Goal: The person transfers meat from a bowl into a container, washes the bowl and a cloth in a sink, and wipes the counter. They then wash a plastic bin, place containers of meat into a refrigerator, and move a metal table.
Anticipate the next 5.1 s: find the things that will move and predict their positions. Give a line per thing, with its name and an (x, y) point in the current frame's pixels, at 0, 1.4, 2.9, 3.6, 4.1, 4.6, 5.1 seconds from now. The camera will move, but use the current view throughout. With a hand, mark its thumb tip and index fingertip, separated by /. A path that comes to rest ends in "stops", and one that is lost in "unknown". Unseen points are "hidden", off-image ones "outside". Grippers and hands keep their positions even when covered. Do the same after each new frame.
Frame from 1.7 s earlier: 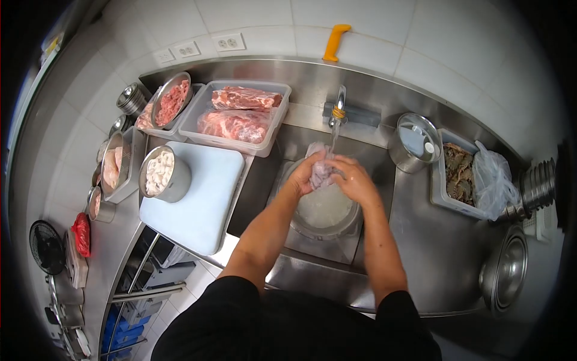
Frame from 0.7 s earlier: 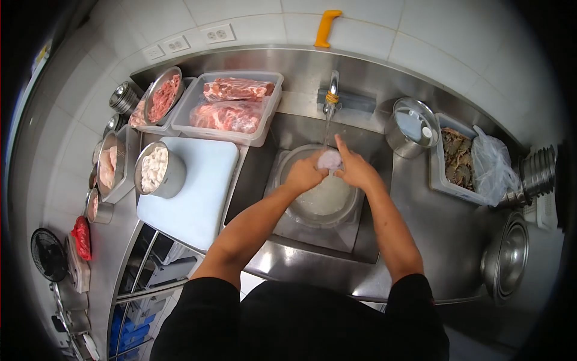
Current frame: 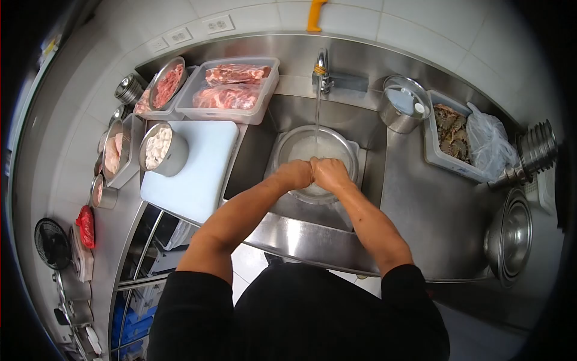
pink cloth: (312, 166) (296, 214) (294, 240) (288, 187) (269, 201) (265, 245) (276, 231)
left hand: (310, 173)/(309, 167) (223, 183)/(234, 173) (251, 218)/(246, 216) (197, 164)/(202, 139) (191, 191)/(186, 177) (198, 246)/(200, 240) (237, 233)/(239, 216)
right hand: (317, 173)/(317, 166) (361, 179)/(374, 158) (337, 243)/(349, 242) (382, 189)/(384, 177) (362, 211)/(366, 197) (327, 283)/(330, 279) (311, 258)/(311, 243)

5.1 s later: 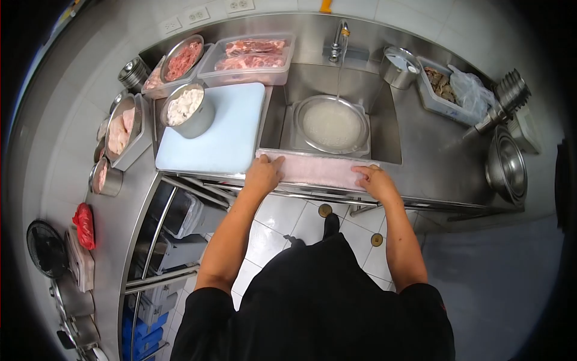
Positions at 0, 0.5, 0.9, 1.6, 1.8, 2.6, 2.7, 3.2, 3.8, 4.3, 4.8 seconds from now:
large steel bowl: (332, 125) (332, 125) (330, 121) (331, 125) (328, 118) (344, 118) (345, 110) (346, 108) (339, 112) (342, 104) (342, 106)
left hand: (281, 175)/(281, 158) (308, 138)/(298, 122) (310, 132)/(290, 128) (298, 127)/(307, 140) (307, 129)/(308, 140) (315, 137)/(313, 139) (317, 125)/(317, 128) (319, 122)/(319, 122) (310, 128)/(304, 131) (314, 122)/(313, 121) (316, 117)/(314, 118)
right hand: (359, 185)/(356, 171) (341, 130)/(341, 124) (344, 127)/(344, 127) (313, 140)/(316, 139) (312, 140)/(307, 139) (302, 113)/(299, 109) (310, 121)/(303, 119) (325, 91)/(326, 93) (351, 99)/(352, 103) (316, 116)/(317, 115) (339, 104)/(337, 100)

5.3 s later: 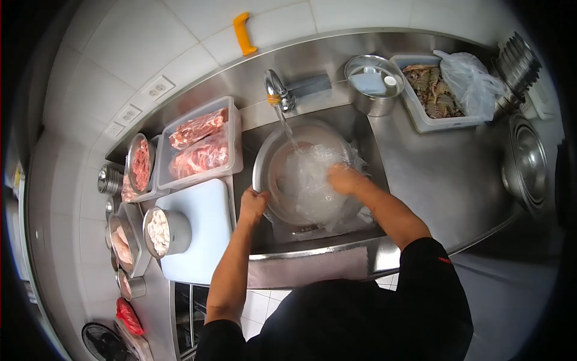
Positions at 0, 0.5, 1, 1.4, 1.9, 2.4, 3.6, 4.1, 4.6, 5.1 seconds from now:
large steel bowl: (305, 175) (335, 279) (343, 213) (356, 192) (334, 198) (347, 169) (415, 238) (460, 230) (525, 164) (530, 216)
perforated steel colander: hidden (529, 163) (529, 163) (529, 163) (529, 163) (529, 163) (516, 188) (532, 173) hidden (551, 182)
stack of wide steel bowls: hidden (523, 165) (523, 165) (523, 165) (523, 165) (523, 165) (519, 199) (536, 200) stops
left hand: (265, 195)/(266, 188) (263, 226)/(281, 207) (273, 202)/(273, 200) (279, 184)/(278, 174) (320, 137)/(303, 112) (317, 173)/(306, 170) (311, 204)/(335, 168) (293, 197)/(332, 132) (404, 106)/(397, 41) (502, 184)/(502, 161)
right hand: (334, 186)/(333, 181) (402, 203)/(406, 184) (513, 180)/(526, 168) (507, 169)/(515, 160) (367, 163)/(367, 138) (395, 161)/(404, 142) (514, 199)/(516, 194) unknown

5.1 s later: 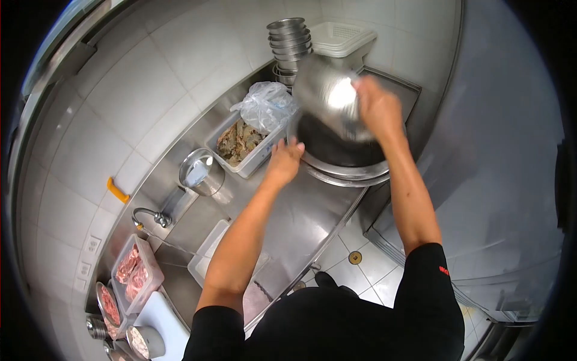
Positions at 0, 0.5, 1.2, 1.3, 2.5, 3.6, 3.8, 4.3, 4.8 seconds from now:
large steel bowl: (341, 144) (380, 86) stops
perforated steel colander: (334, 97) (350, 127) (350, 124) (380, 78) stops
translucent plastic bin: (216, 255) (216, 255) (216, 255) (216, 255) (216, 255) (216, 250) (204, 248) (195, 231) (202, 246)
left hand: (306, 154)/(298, 138) (242, 230)/(240, 219) (240, 251)/(239, 242) (239, 251)/(238, 242) (187, 246)/(192, 248) (224, 269)/(229, 272) (219, 259)/(226, 259) (199, 235)/(207, 234) (188, 263)/(197, 265)
right hand: (359, 85)/(362, 89) (326, 177)/(334, 149) (362, 102)/(378, 96) (343, 101)/(359, 87) (222, 244)/(221, 233) (205, 227)/(209, 221) (185, 237)/(189, 229) (165, 260)/(169, 253) (205, 217)/(212, 207)

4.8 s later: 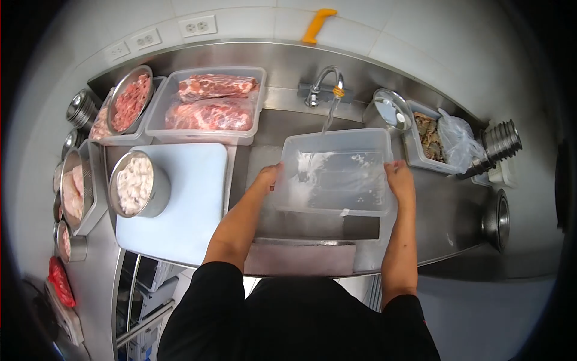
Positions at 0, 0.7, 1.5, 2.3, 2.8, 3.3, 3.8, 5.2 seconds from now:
translucent plastic bin: (334, 172) (324, 167) (327, 162) (318, 159) (311, 163) (309, 170) (311, 176) (316, 163)
left hand: (283, 161)/(284, 169) (281, 179)/(288, 177) (277, 176)/(281, 172) (274, 164)/(275, 160) (269, 161)/(271, 155) (272, 169)/(272, 165) (264, 181)/(264, 178) (272, 176)/(272, 166)
right hand: (385, 166)/(394, 165) (353, 145)/(355, 137) (285, 179)/(283, 172) (295, 191)/(293, 189) (301, 195)/(301, 193) (296, 153)/(307, 139) (278, 164)/(278, 153) (313, 156)/(328, 141)

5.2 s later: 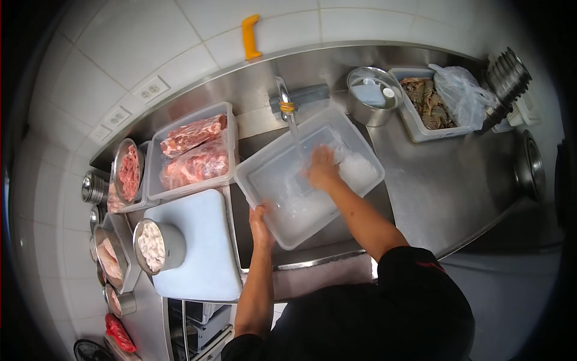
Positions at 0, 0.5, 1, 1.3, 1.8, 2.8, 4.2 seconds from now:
translucent plastic bin: (309, 178) (303, 183) (302, 188) (306, 172) (307, 187) (308, 205) (317, 187)
left hand: (264, 208)/(264, 197) (265, 216)/(263, 206) (272, 196)/(252, 176) (282, 173)/(267, 146) (297, 176)/(296, 154) (280, 188)/(283, 169) (298, 161)/(290, 148)
right hand: (304, 171)/(317, 149) (337, 175)/(339, 164) (296, 212)/(299, 208) (311, 214)/(316, 209) (323, 172)/(313, 156) (335, 198)/(329, 167) (356, 165)/(346, 139)

